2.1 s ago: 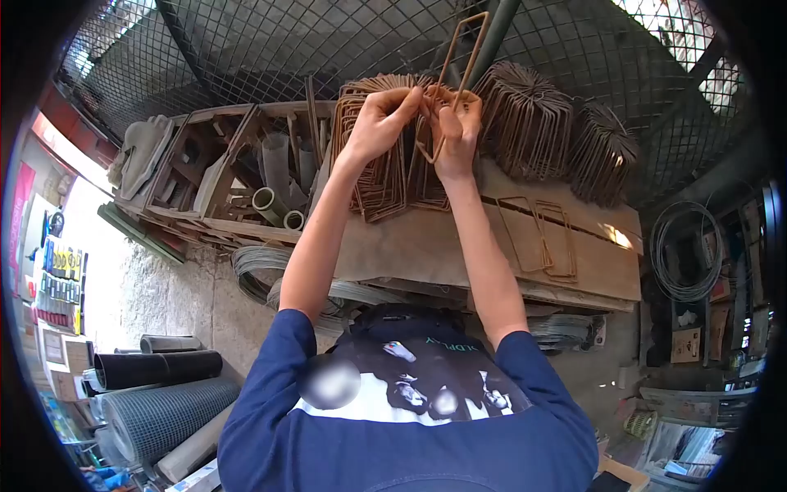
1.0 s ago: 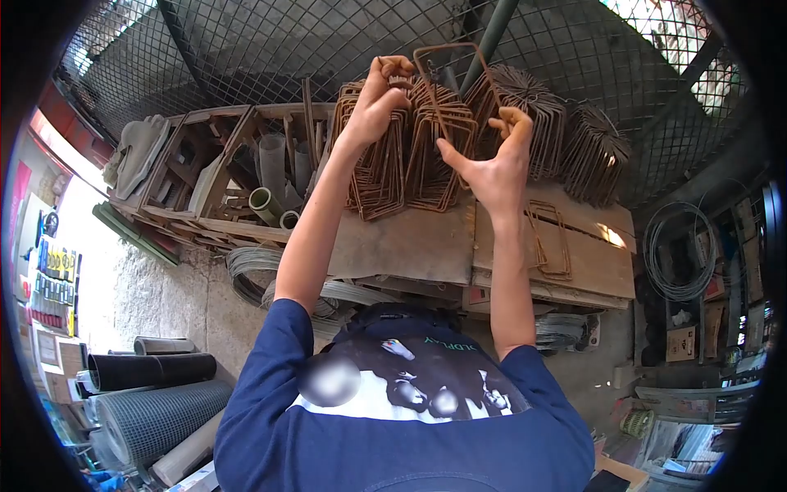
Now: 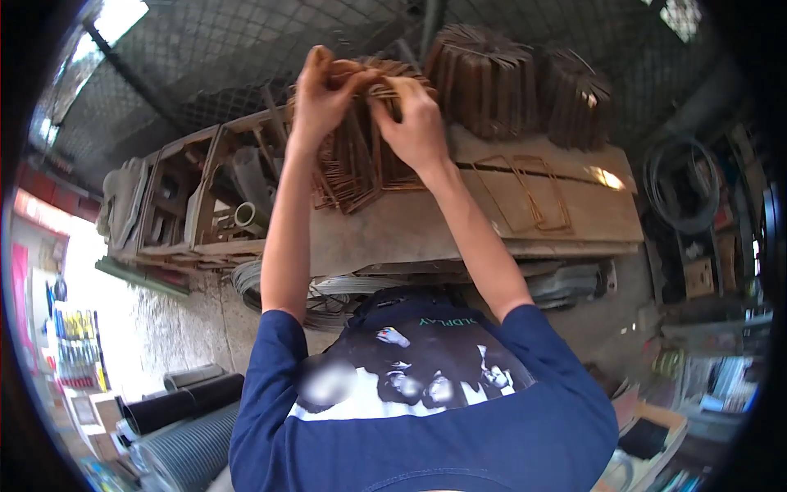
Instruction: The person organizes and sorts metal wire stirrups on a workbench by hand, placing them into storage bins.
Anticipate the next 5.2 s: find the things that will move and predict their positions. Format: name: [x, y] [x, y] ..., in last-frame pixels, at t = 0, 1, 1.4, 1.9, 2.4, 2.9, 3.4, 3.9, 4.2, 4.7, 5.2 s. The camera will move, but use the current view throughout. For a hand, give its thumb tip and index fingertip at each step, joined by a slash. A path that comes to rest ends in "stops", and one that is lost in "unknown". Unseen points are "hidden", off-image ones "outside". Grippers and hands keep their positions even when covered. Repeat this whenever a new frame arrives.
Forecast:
rusty rectangular wire stirrup: [507, 193] [512, 113] [411, 87] [407, 108] [396, 141] hidden hidden hidden hidden hidden hidden
rusty rectangular wire stirrup: [542, 194] [542, 194] [542, 194] [542, 194] [542, 194] [537, 187] [534, 185] [540, 145] [477, 98] [405, 110] [389, 136]
left hand: [366, 72]/[336, 70] [386, 73]/[346, 66] [390, 101]/[357, 50] [375, 117]/[347, 44] [370, 77]/[340, 69] [380, 77]/[344, 70] [380, 78]/[346, 66] [388, 82]/[352, 67] [393, 99]/[353, 65] [369, 97]/[350, 52] [362, 70]/[334, 71]
right hand: [374, 102]/[387, 82] [511, 166]/[550, 137] [422, 149]/[483, 94] [414, 166]/[468, 122] [394, 196]/[437, 166] [525, 209]/[563, 186] [531, 207]/[567, 184] [546, 180]/[557, 172] [482, 163]/[529, 127] [410, 165]/[465, 132] [420, 186]/[461, 164]

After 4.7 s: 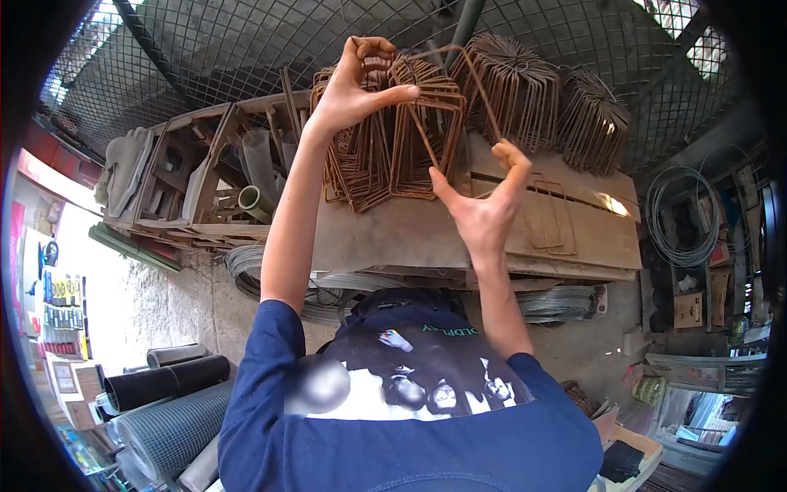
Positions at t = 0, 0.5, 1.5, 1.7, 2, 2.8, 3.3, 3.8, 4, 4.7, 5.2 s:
rusty rectangular wire stirrup: [453, 121] [438, 144] hidden hidden hidden hidden hidden hidden hidden hidden hidden
rusty rectangular wire stirrup: [541, 215] [541, 215] [568, 152] [530, 116] [444, 110] hidden hidden hidden hidden hidden hidden
rusty rectangular wire stirrup: [556, 219] [556, 219] [556, 219] [556, 219] [556, 219] [556, 219] [565, 220] [493, 118] [451, 135] hidden hidden
left hand: [408, 98]/[391, 48] [401, 68]/[373, 64] [431, 100]/[407, 61] [412, 115]/[409, 53] [381, 78]/[387, 39] [416, 81]/[380, 68] [430, 84]/[392, 65] [404, 73]/[410, 51] [426, 101]/[386, 63] [376, 53]/[380, 89] outside/[378, 49]
right hand: [439, 173]/[499, 148] [438, 193]/[482, 176] [553, 187]/[590, 175] [519, 183]/[573, 145] [439, 169]/[502, 133] [532, 215]/[578, 205] [544, 218]/[586, 206] [462, 160]/[536, 115] [420, 164]/[491, 132] [410, 133]/[406, 122] [400, 48]/[393, 56]

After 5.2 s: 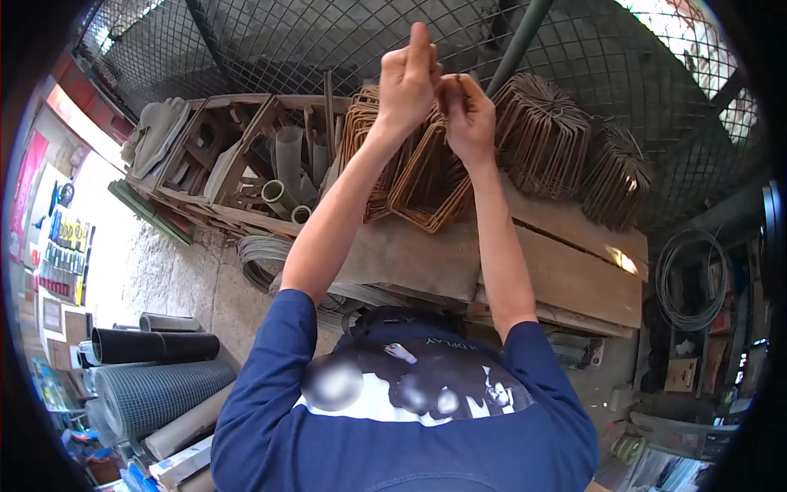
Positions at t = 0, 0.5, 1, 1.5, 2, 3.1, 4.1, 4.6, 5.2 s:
bundle of rusty wire stirrups: [412, 157] [408, 159] [398, 149] [406, 151] [408, 145] [417, 155] [416, 156] [413, 154] [419, 159]
twisted tie wire: hidden hidden hidden hidden hidden [419, 114] [415, 123] [426, 124] [438, 103]
left hand: [416, 28]/[420, 79] [457, 63]/[442, 73] [425, 194]/[388, 163] [440, 151]/[398, 126] [446, 129]/[402, 109] [413, 148]/[413, 133] [404, 135]/[411, 123] [398, 134]/[402, 123] [416, 107]/[421, 101]
right hand: [442, 81]/[434, 87] [431, 103]/[417, 78] [388, 125]/[406, 170] [409, 66]/[418, 109] [432, 20]/[441, 57] [395, 111]/[410, 151] [416, 130]/[416, 124] [454, 123]/[450, 119] [455, 104]/[449, 99]

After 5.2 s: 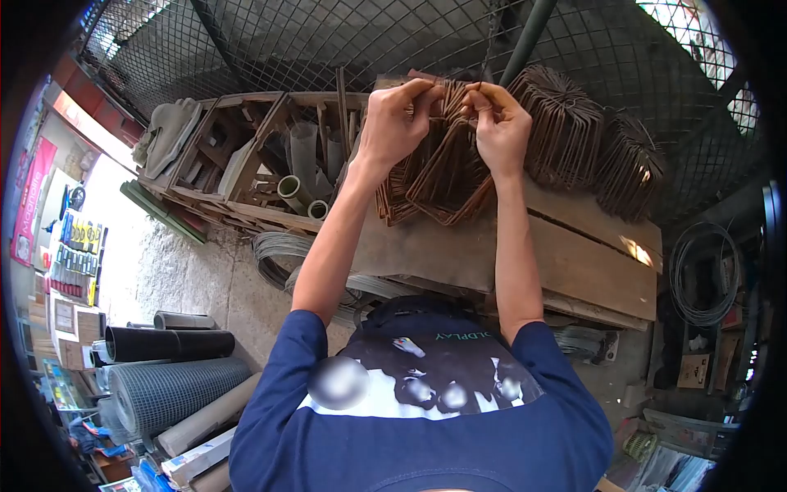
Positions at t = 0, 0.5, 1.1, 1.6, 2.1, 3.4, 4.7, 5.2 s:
bundle of rusty wire stirrups: [437, 150] [438, 146] [446, 142] [449, 130] [439, 145] [435, 146] stops
twisted tie wire: [455, 93] [462, 71] [457, 50] [458, 41] [459, 100] [460, 158] [452, 123] [452, 125]
left hand: [434, 97]/[439, 91] [446, 67]/[447, 87] [417, 15]/[425, 52] [430, 15]/[436, 50] [458, 106]/[453, 116] [455, 175]/[455, 128] [433, 118]/[392, 125] [430, 113]/[394, 113]
right hand: [472, 94]/[466, 89] [480, 68]/[468, 81] [483, 29]/[472, 45] [474, 25]/[467, 40] [446, 79]/[438, 82] [463, 143]/[454, 141] [482, 129]/[483, 147] [479, 133]/[498, 158]

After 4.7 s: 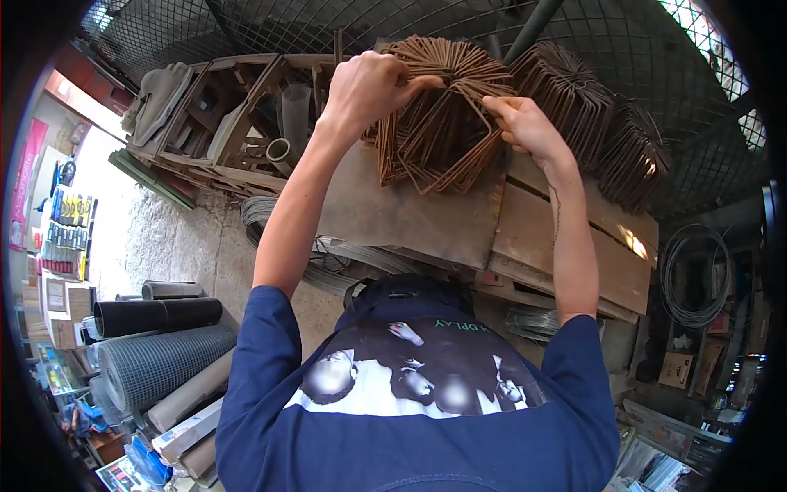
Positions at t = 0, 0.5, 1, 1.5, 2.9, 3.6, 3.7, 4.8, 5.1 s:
bundle of rusty wire stirrups: [440, 116] [440, 115] [443, 116] [442, 116] [442, 121] [453, 113] [457, 118] [454, 121] [453, 122]
twisted tie wire: [457, 89] [457, 91] [450, 98] [450, 97] [459, 83] [471, 79] [472, 88] [472, 110] [472, 112]
left hand: [437, 82]/[391, 87] [434, 77]/[394, 74] [430, 98]/[390, 109] [402, 112]/[392, 108] [441, 38]/[428, 41] [458, 49]/[442, 50] [452, 62]/[435, 65] [442, 132]/[412, 147] [441, 132]/[411, 148]
right hand: [489, 98]/[489, 117] [485, 103]/[504, 130] [479, 112]/[497, 144] [493, 127]/[510, 125] [490, 82]/[513, 99] [502, 80]/[522, 95] [507, 95]/[527, 112] [510, 126]/[525, 156] [511, 124]/[524, 151]

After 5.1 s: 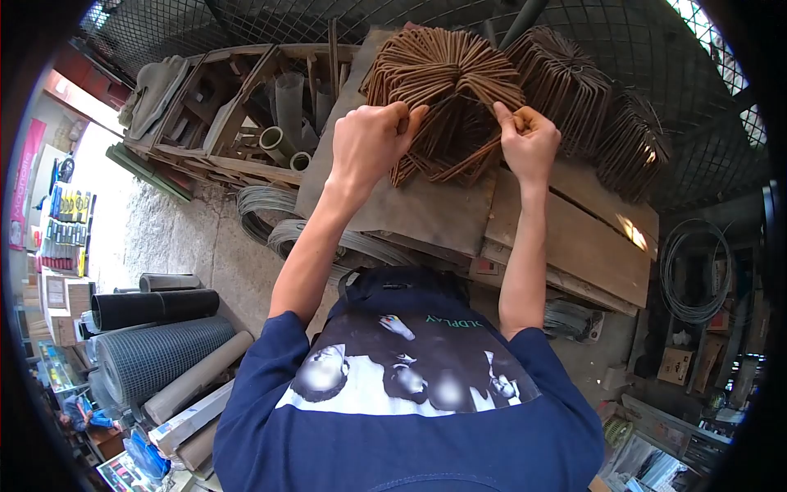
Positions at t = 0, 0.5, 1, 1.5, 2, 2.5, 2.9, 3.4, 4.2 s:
twisted tie wire: [459, 91] [454, 110] [453, 117] [452, 125] [460, 114] [465, 109] [453, 139] [433, 142] [481, 157]
left hand: [426, 111]/[395, 128] [443, 154]/[428, 160] [478, 186]/[468, 165] [465, 171]/[443, 163] [459, 118]/[476, 96] [452, 104]/[465, 94] [426, 77]/[443, 65] [408, 75]/[425, 61] [433, 89]/[446, 79]
right hand: [501, 103]/[515, 131] [480, 72]/[499, 90] [446, 94]/[456, 111] [482, 100]/[464, 111] [473, 108]/[462, 117] [475, 111]/[463, 115] [476, 109]/[480, 118] [488, 97]/[492, 103] [492, 104]/[501, 112]

